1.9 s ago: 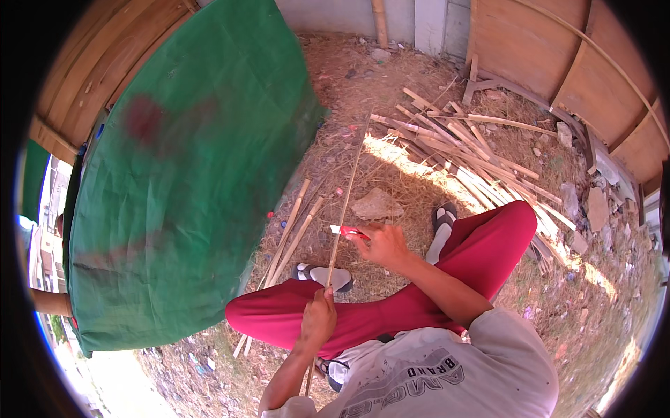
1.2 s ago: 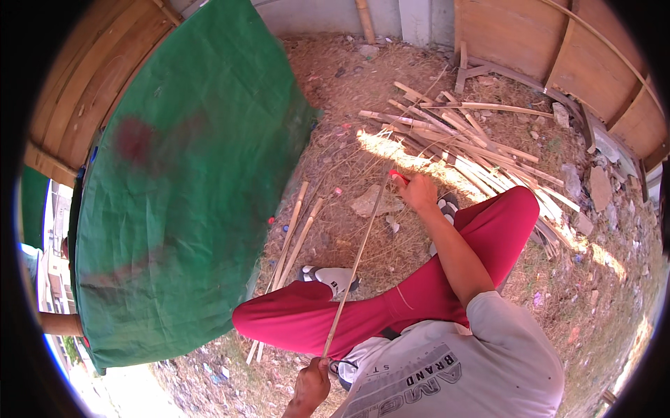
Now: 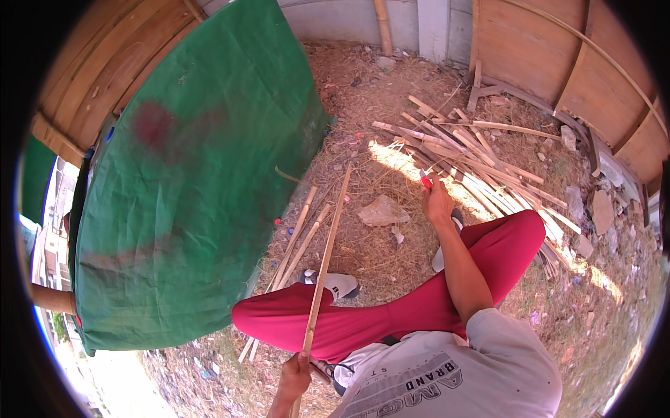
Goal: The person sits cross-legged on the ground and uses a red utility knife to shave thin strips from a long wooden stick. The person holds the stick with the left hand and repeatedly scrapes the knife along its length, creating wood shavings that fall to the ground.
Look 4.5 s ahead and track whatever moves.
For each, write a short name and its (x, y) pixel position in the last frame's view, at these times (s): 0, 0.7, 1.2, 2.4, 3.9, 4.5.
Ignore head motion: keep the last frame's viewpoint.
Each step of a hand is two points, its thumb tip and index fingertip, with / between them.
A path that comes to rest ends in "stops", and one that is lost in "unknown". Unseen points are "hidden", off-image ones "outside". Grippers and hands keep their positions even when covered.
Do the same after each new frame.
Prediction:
long flat bamboo stick: (319, 287) (324, 288) (327, 269) (350, 266) (325, 274) (334, 253)
red utility knife: (427, 184) (435, 181) (426, 181) (375, 222) (425, 177) (369, 222)
left hand: (302, 352)/(311, 361) (307, 348)/(316, 361) (307, 351)/(315, 361) (341, 298)/(340, 303) (303, 358)/(306, 363) (318, 284)/(326, 296)
right hand: (425, 188)/(429, 179) (430, 192)/(435, 170) (423, 183)/(426, 187) (367, 228)/(373, 221) (419, 177)/(428, 182) (365, 228)/(367, 220)

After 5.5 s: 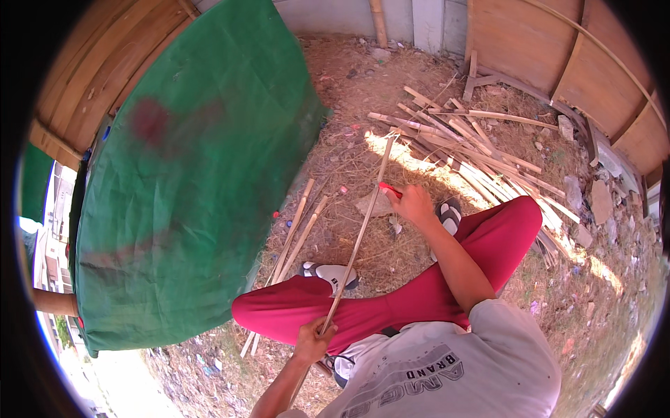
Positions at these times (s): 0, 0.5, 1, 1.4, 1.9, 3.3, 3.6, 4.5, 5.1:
long flat bamboo stick: (351, 263) (330, 287) (334, 257) (336, 259) (351, 280) (333, 267) (331, 268) (336, 264) (333, 258)
red utility knife: (392, 190) (404, 175) (351, 250) (351, 244) (388, 195) (398, 184) (392, 186) (388, 181) (363, 218)
left hand: (335, 327)/(334, 327) (310, 365)/(308, 361) (339, 286)/(337, 285) (341, 293)/(339, 294) (336, 344)/(335, 340) (320, 335)/(318, 326) (320, 336)/(318, 327) (328, 334)/(323, 325) (334, 310)/(333, 303)
right hand: (387, 192)/(392, 188) (399, 174)/(404, 178) (348, 257)/(351, 247) (351, 248)/(353, 239) (383, 196)/(389, 193) (396, 190)/(402, 184) (395, 190)/(390, 179) (388, 188)/(392, 175) (362, 223)/(359, 211)

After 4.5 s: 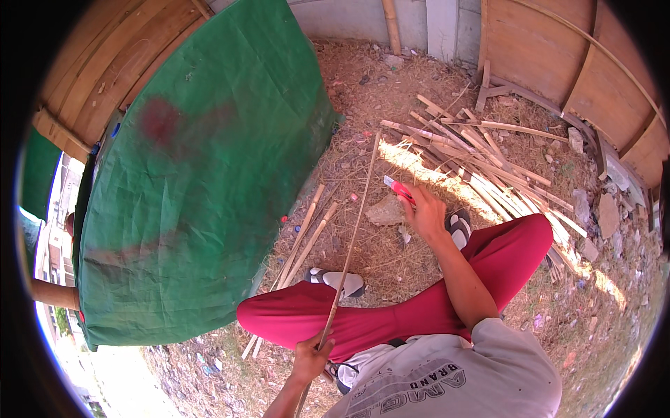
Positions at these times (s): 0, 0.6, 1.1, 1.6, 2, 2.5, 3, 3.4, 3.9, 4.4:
long flat bamboo stick: (344, 272) (342, 266) (344, 252) (342, 244) (346, 239) (359, 263) (351, 294) (324, 282) (345, 272) (342, 270)
red utility knife: (401, 191) (374, 228) (361, 250) (362, 251) (361, 247) (395, 206) (401, 197) (402, 205) (373, 236) (359, 261)
left hand: (333, 342)/(329, 332) (340, 318)/(340, 311) (343, 289)/(336, 278) (334, 292)/(323, 276) (342, 297)/(336, 291) (334, 343)/(332, 334) (311, 385)/(313, 371) (319, 381)/(312, 369) (345, 319)/(346, 310) (347, 300)/(346, 292)
right hand: (401, 198)/(405, 185) (373, 233)/(371, 221) (360, 257)/(364, 248) (360, 257)/(364, 246) (362, 254)/(366, 242) (390, 208)/(394, 203) (400, 198)/(407, 199) (400, 208)/(409, 209) (369, 240)/(371, 235) (356, 267)/(361, 259)

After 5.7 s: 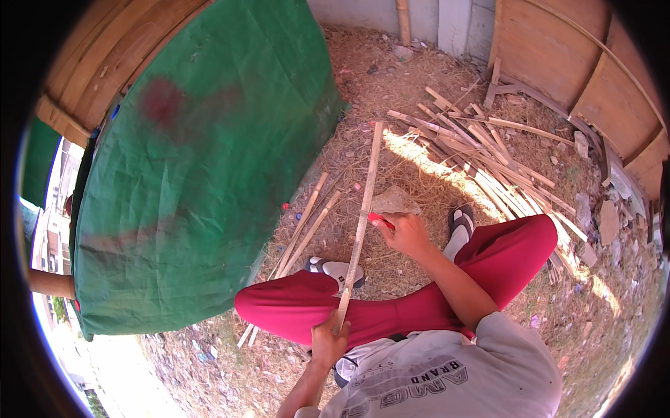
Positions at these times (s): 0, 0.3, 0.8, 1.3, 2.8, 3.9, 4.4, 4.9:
long flat bamboo stick: (354, 261) (354, 268) (356, 280) (352, 288) (347, 252) (359, 272) (357, 286) (354, 293)
red utility knife: (380, 220) (389, 209) (402, 197) (405, 190) (367, 238) (397, 202) (409, 189) (427, 184)
left hand: (348, 322)/(339, 314) (339, 344)/(332, 333) (330, 365)/(325, 355) (315, 387)/(312, 365) (353, 278)/(352, 268) (343, 332)/(339, 320) (326, 374)/(323, 360) (301, 392)/(299, 379)
right hand: (376, 225)/(383, 219) (384, 212)/(388, 208) (398, 198)/(401, 193) (401, 190)/(407, 188) (364, 244)/(370, 239) (393, 203)/(398, 202) (406, 190)/(411, 188) (419, 183)/(426, 189)

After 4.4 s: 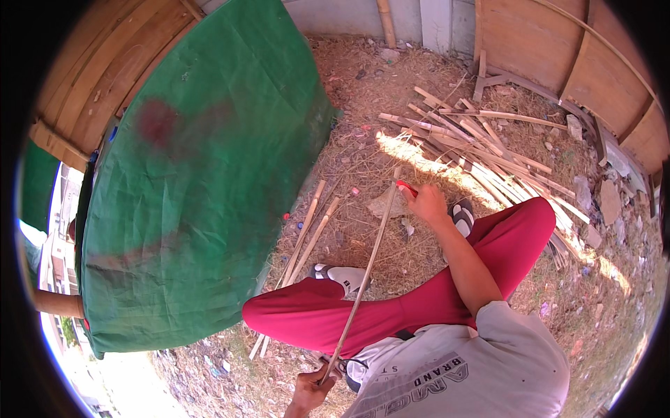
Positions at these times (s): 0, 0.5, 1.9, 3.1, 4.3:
long flat bamboo stick: (362, 287) (360, 296) (371, 240) (354, 238) (348, 244)
red utility knife: (406, 188) (423, 182) (396, 205) (366, 244) (359, 250)
left hand: (337, 377)/(334, 364) (314, 397)/(312, 384) (359, 308)/(350, 292) (355, 285)/(355, 292) (348, 296)/(352, 306)
right hand: (402, 189)/(408, 187) (416, 181)/(423, 187) (382, 205)/(371, 202) (365, 251)/(365, 238) (359, 256)/(361, 247)

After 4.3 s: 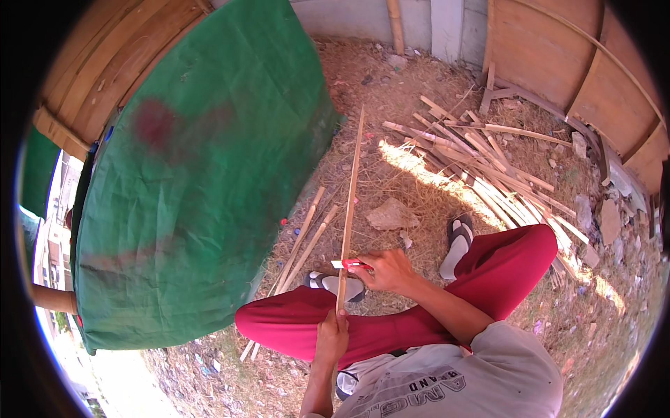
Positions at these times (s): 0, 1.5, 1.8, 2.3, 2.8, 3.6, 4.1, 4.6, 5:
long flat bamboo stick: (344, 257) (358, 284) (357, 291) (316, 309) (348, 268) (349, 266) (353, 271) (351, 279) (350, 276)
red utility knife: (355, 264) (383, 221) (394, 210) (418, 195) (384, 228) (365, 271) (365, 256) (371, 250) (363, 262)
left hand: (342, 310)/(345, 320) (340, 366)/(340, 370) (329, 383)/(330, 376) (295, 415)/(298, 407) (339, 352)/(348, 353) (349, 317)/(347, 314) (355, 324)/(350, 329) (351, 351)/(341, 352) (355, 344)/(345, 347)
right hand: (355, 270)/(357, 261) (379, 225)/(385, 222) (392, 211)/(401, 210) (412, 193)/(421, 197) (378, 231)/(381, 225) (361, 279)/(368, 272) (365, 259)/(372, 251) (369, 255)/(375, 250) (361, 270)/(366, 261)

